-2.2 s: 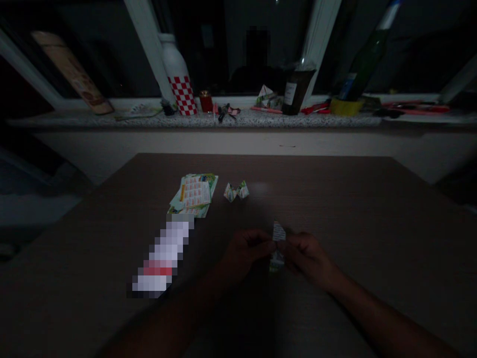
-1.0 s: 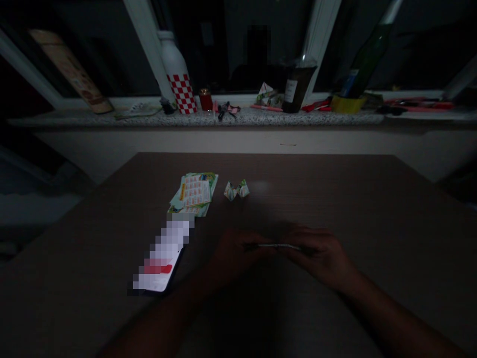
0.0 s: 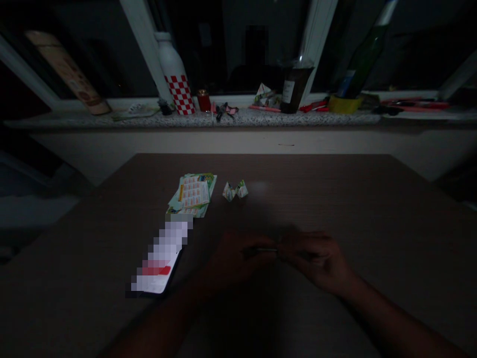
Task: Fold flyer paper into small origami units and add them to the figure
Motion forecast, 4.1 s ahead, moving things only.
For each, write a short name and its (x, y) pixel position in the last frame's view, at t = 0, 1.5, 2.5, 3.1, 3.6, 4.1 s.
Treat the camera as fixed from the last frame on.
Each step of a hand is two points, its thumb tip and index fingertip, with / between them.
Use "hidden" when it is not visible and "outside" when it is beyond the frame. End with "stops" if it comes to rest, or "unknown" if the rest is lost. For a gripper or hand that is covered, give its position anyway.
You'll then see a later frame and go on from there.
small folded paper origami unit: (277, 251) (273, 237) (273, 247) (273, 246) (273, 243) (272, 238)
left hand: (275, 255)/(279, 251) (266, 241)/(263, 223) (273, 247)/(272, 249) (273, 246)/(273, 249) (270, 243)/(270, 246) (264, 238)/(266, 246)
right hand: (282, 255)/(278, 258) (277, 243)/(265, 239) (274, 250)/(269, 247) (275, 248)/(268, 246) (278, 245)/(276, 249) (282, 239)/(279, 239)

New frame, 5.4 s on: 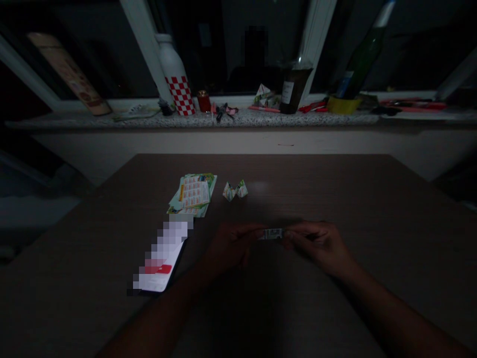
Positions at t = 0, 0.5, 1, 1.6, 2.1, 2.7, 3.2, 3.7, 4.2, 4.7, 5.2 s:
small folded paper origami unit: (272, 234) (275, 235) (276, 233) (269, 236) (274, 234) (268, 230) (269, 231) (261, 224) (238, 184) (239, 187) hidden
left hand: (261, 232)/(268, 231) (271, 247)/(275, 230) (272, 242)/(277, 244) (266, 236)/(267, 242) (274, 239)/(272, 238) (272, 236)/(272, 236) (270, 236)/(273, 237) (260, 224)/(262, 230) (240, 212)/(242, 216) (242, 212)/(244, 217) (244, 214)/(245, 216)
right hand: (285, 234)/(283, 241) (285, 233)/(285, 238) (278, 234)/(275, 235) (274, 237)/(275, 230) (278, 234)/(285, 236) (273, 244)/(264, 231) (273, 246)/(266, 240) (264, 235)/(260, 235) (243, 188)/(245, 189) (242, 195)/(243, 192) unknown

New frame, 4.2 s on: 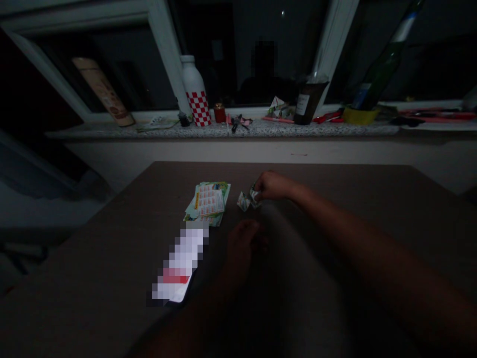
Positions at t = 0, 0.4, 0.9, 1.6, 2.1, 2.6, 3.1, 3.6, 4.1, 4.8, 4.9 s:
green and white flyer sheet: (209, 202) (209, 202) (209, 202) (209, 202) (209, 200) (210, 199) (216, 198) (235, 195) (278, 227) (291, 260) (293, 260)
left hand: (258, 222)/(259, 226) (260, 223)/(262, 227) (262, 225)/(262, 227) (227, 217)/(225, 214) (214, 215)/(213, 212) (212, 208)/(215, 204) (216, 201)/(218, 201) (219, 194)/(219, 192) (253, 216)/(253, 219) (265, 241)/(264, 232) (267, 244)/(265, 232)

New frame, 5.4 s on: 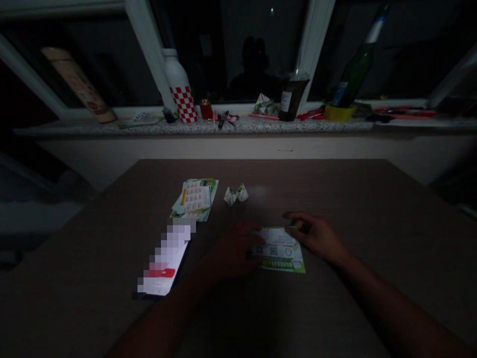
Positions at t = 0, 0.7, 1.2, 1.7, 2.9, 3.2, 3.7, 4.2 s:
left hand: (261, 260)/(266, 245) (262, 256)/(266, 244) (261, 253)/(266, 244) (261, 253)/(266, 244) (247, 241)/(252, 235) stops
right hand: (288, 229)/(285, 219) (288, 226)/(285, 218) (293, 219)/(288, 212) (286, 234)/(284, 216) (274, 250)/(265, 238) (270, 252)/(261, 241) (268, 252)/(260, 244) (268, 252)/(260, 246)

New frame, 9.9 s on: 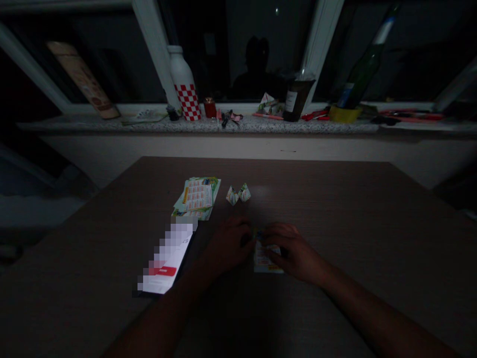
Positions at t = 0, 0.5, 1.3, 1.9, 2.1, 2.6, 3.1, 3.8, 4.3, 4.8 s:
left hand: (253, 242)/(252, 240) (255, 247)/(250, 244) (255, 248)/(250, 242) (256, 247)/(262, 238) (263, 253)/(271, 250) (260, 253)/(272, 255) stops
right hand: (270, 253)/(262, 248) (269, 253)/(264, 251) (278, 250)/(276, 253) (282, 249)/(280, 253) (281, 248)/(279, 253) (281, 243)/(279, 246) (281, 232)/(278, 236) (278, 231)/(275, 233) (280, 227)/(276, 229) (280, 246)/(276, 233)

